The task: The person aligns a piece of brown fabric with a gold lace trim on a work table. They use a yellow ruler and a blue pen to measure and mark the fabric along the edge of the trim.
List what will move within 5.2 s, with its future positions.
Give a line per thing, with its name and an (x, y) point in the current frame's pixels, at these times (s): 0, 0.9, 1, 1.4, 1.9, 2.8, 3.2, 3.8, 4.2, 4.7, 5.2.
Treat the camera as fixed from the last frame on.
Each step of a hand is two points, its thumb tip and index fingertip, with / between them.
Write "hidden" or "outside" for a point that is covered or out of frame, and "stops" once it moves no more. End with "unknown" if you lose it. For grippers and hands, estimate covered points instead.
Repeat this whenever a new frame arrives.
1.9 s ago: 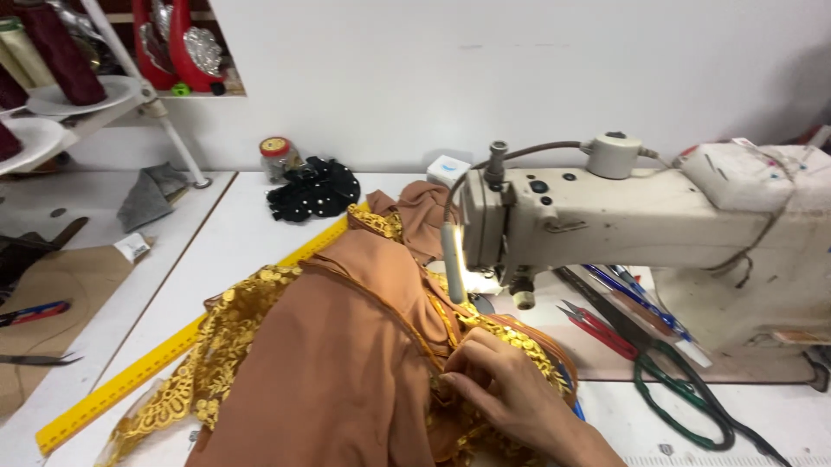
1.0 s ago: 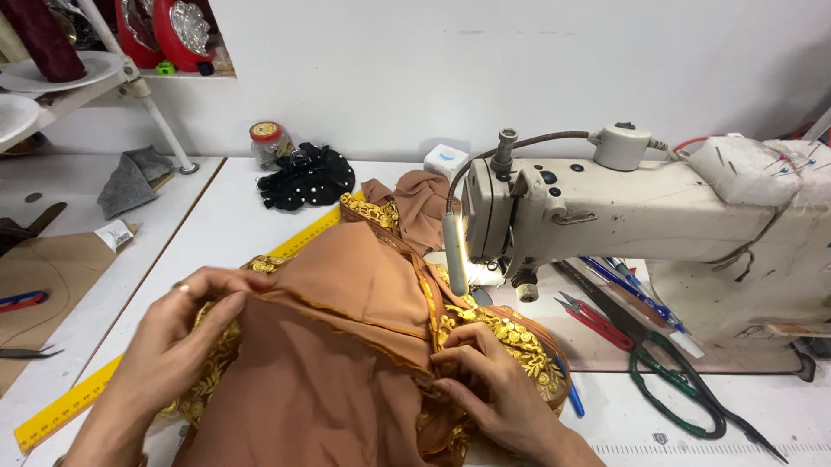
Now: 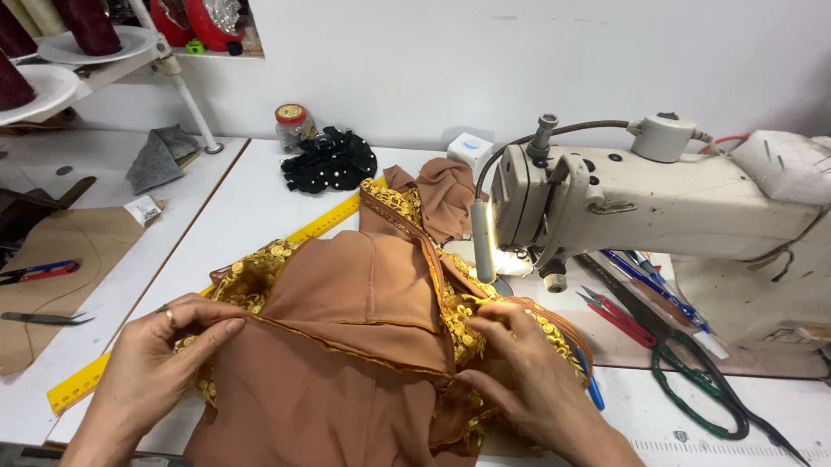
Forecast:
brown fabric with gold lace trim: (351, 337) (311, 327) (316, 330) (284, 336) (345, 321) (332, 292) (346, 297) (334, 307) (319, 308) (294, 250) (315, 305)
left hand: (235, 325)/(245, 317) (307, 175)/(309, 171) (364, 228)/(373, 224) (428, 346)/(392, 260) (188, 326)/(205, 298) (379, 366)/(388, 344) (344, 345)/(357, 333) (341, 373)/(365, 345) (282, 318)/(290, 314) (291, 354)/(310, 339) (323, 440)/(339, 423)
right hand: (461, 376)/(465, 325) (392, 425)/(375, 412) (425, 348)/(419, 337) (455, 272)/(436, 283) (562, 313)/(540, 333) (567, 391)/(551, 367) (560, 372)/(547, 374) (571, 360)/(565, 364) (519, 343)/(515, 354) (496, 373)/(488, 368) (526, 419)/(507, 411)

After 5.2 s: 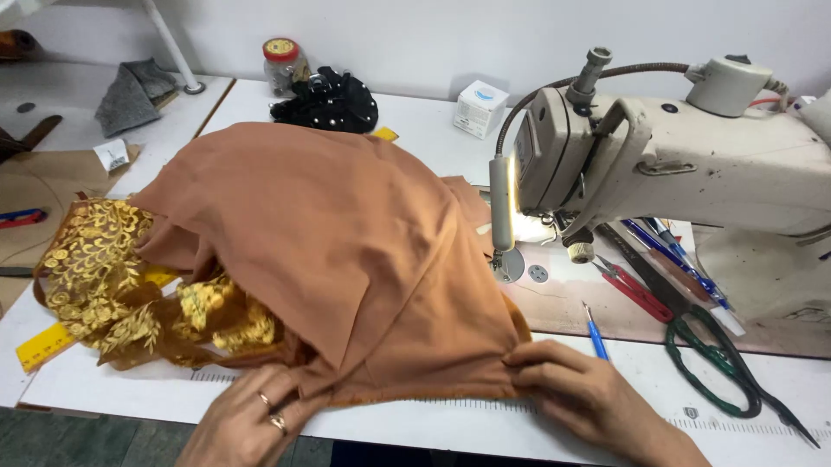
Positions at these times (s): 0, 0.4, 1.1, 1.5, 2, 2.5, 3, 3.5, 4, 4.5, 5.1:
brown fabric with gold lace trim: (305, 266) (310, 265) (310, 259) (310, 265) (310, 260) (302, 265) (302, 268) (304, 280) (309, 273) (317, 276) (316, 278)
left hand: (314, 410)/(331, 392) (339, 417)/(344, 397) (354, 400)/(363, 382) (433, 417)/(456, 400) (352, 407)/(345, 391) (277, 331)/(291, 302) (313, 409)/(340, 383) (309, 455)/(336, 423) (350, 380)/(353, 306) (351, 439)/(345, 410) (324, 439)/(325, 412)
right hand: (532, 392)/(512, 384) (553, 394)/(521, 382) (556, 336)/(537, 326) (506, 343)/(517, 349) (531, 384)/(516, 367) (514, 411)/(502, 397) (504, 415)/(493, 400) (534, 446)/(513, 432) (510, 427)/(490, 402) outside/(520, 442) (524, 466)/(517, 438)

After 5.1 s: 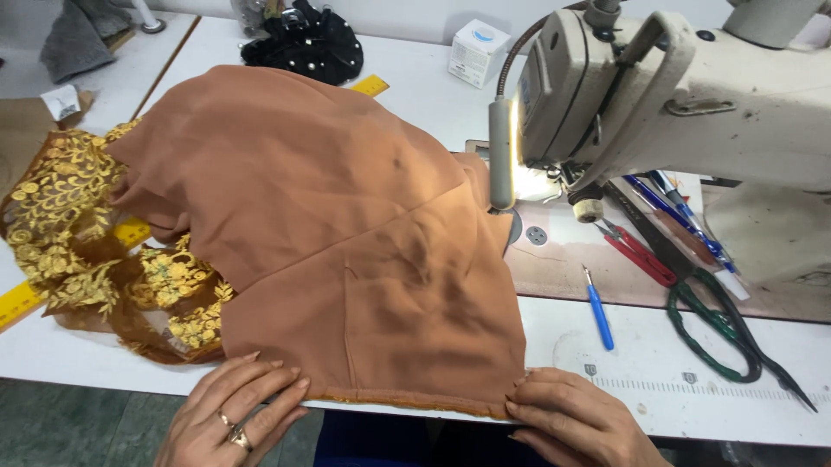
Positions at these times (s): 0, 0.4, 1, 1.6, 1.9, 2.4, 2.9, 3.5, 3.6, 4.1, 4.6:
left hand: (306, 409)/(305, 383) (291, 415)/(297, 394) (346, 412)/(356, 387) (336, 419)/(335, 395) (299, 413)/(297, 395) (387, 410)/(388, 387) (376, 415)/(388, 397) (375, 416)/(387, 399) (378, 413)/(388, 397) (378, 412)/(386, 400) (373, 423)/(389, 406)
right hand: (516, 435)/(509, 406) (514, 430)/(508, 411) (514, 429)/(509, 412) (517, 432)/(509, 416) (515, 433)/(504, 415) (514, 429)/(506, 413) (520, 434)/(514, 413) (472, 436)/(466, 412) (508, 419)/(500, 406) (506, 432)/(508, 404) (423, 439)/(411, 416)

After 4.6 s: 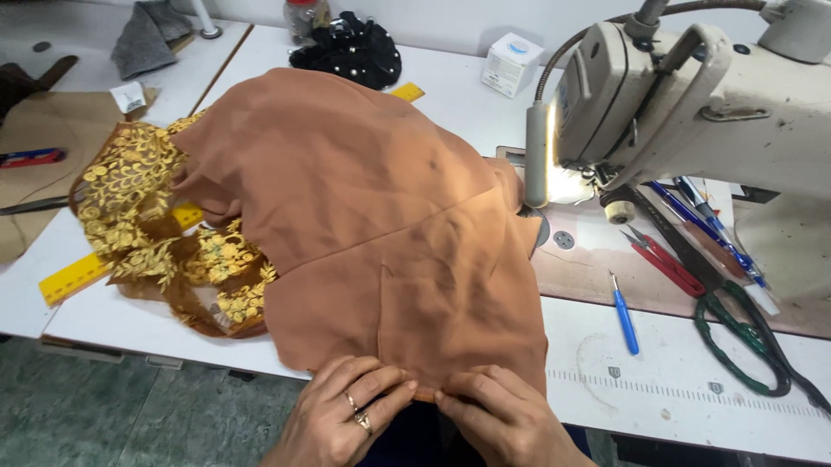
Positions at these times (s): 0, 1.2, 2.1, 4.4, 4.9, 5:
brown fabric with gold lace trim: (331, 233) (325, 240) (322, 228) (292, 235) (299, 221) (291, 217)
yellow ruler: (187, 217) (187, 217) (187, 217) (169, 23) (712, 336) outside
left hand: (400, 401)/(416, 386) (308, 396)/(323, 377) (305, 397)/(332, 382) (275, 382)/(291, 367) (300, 386)/(311, 370) (302, 383)/(312, 367)
right hand: (446, 420)/(435, 398) (438, 420)/(434, 407) (123, 364)/(123, 360) (782, 75)/(770, 73) unknown

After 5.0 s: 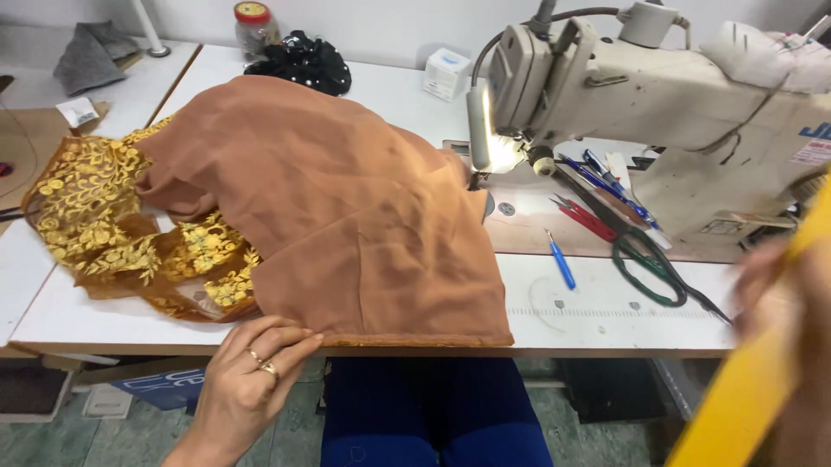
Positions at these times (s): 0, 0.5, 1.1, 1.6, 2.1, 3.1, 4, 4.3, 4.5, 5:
brown fabric with gold lace trim: (292, 214) (336, 229) (340, 230) (342, 229) (341, 232) (347, 223) stops
yellow ruler: (760, 357) (562, 349) (555, 351) (552, 354) (550, 355) (546, 350) (537, 352) (536, 351) (539, 348) (541, 345)
large green-handled scissors: (623, 230) (623, 230) (623, 230) (623, 230) (623, 230) (623, 230) (651, 240) (645, 233) (636, 234) (636, 234)
left hand: (313, 352)/(321, 335) (328, 369)/(339, 350) (324, 366)/(336, 349) (330, 372)/(318, 356) (334, 370)/(327, 349) (328, 366)/(339, 346) (318, 365)/(331, 348) (320, 365)/(331, 346) (325, 362)/(334, 344) (326, 362)/(334, 343)
right hand: (788, 264)/(782, 251) (642, 408)/(612, 378) (602, 379)/(586, 328) (603, 381)/(584, 329) (598, 382)/(579, 332) (589, 374)/(574, 326) (666, 289)/(665, 254) (655, 248)/(654, 237) (635, 206)/(626, 200) (611, 192)/(605, 186)

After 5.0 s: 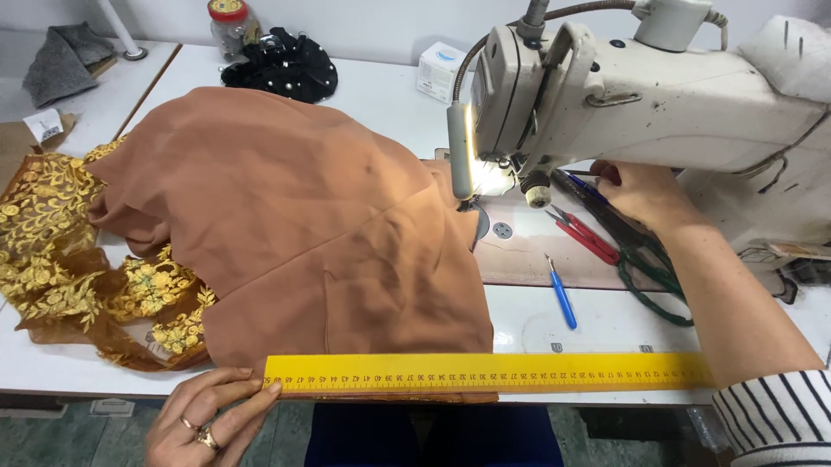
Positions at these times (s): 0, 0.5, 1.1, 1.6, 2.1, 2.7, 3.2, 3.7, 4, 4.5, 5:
dark blue pen: (591, 189) (591, 180) (642, 347) (570, 388) (574, 391) (571, 394) (570, 397) (568, 399) (546, 438) (534, 437) (522, 442)
right hand: (603, 185)/(597, 177) (596, 197)/(595, 185) (646, 322)/(621, 308) (547, 409)/(545, 355) (553, 409)/(553, 364) (544, 406)/(549, 368) (541, 409)/(547, 369) (536, 411)/(546, 374) (509, 423)/(526, 415) (501, 419)/(514, 417) (495, 422)/(506, 419)

